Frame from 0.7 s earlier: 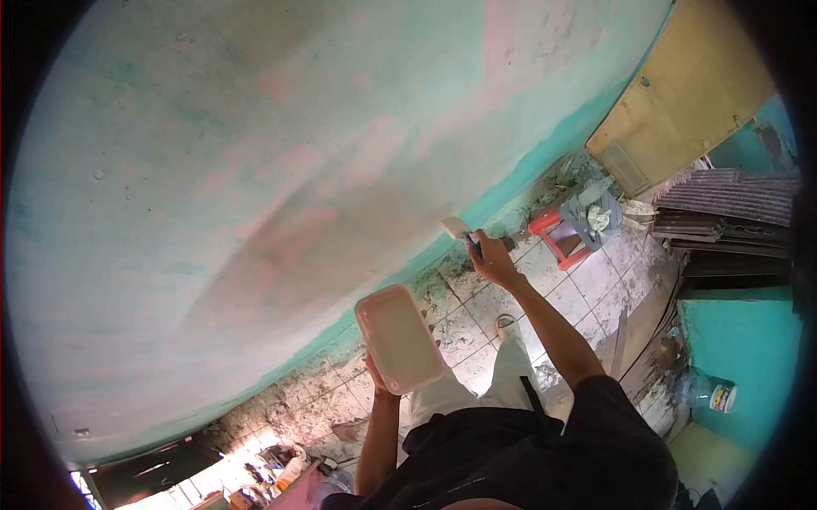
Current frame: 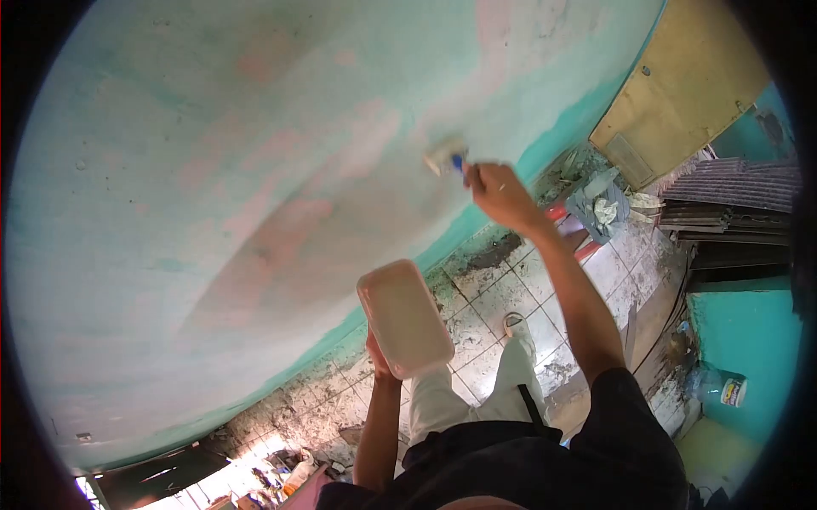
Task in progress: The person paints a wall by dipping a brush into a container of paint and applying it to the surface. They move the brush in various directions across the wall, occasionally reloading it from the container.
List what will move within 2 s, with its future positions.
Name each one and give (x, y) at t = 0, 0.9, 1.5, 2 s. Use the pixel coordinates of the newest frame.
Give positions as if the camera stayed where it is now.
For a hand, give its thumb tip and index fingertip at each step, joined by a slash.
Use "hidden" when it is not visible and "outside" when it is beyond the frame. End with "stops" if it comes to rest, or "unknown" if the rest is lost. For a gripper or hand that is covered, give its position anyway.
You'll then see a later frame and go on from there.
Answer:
pink rectangular paint container: (405, 319) (617, 235) (610, 288) (530, 328)
blue-handled paintbrush: (456, 162) (713, 264) (682, 299) (590, 346)
left hand: (369, 310)/(398, 284) (616, 246)/(610, 213) (582, 275)/(595, 254) (495, 324)/(514, 306)
right hand: (469, 167)/(472, 180) (724, 293)/(730, 274) (697, 311)/(696, 302) (606, 361)/(593, 365)

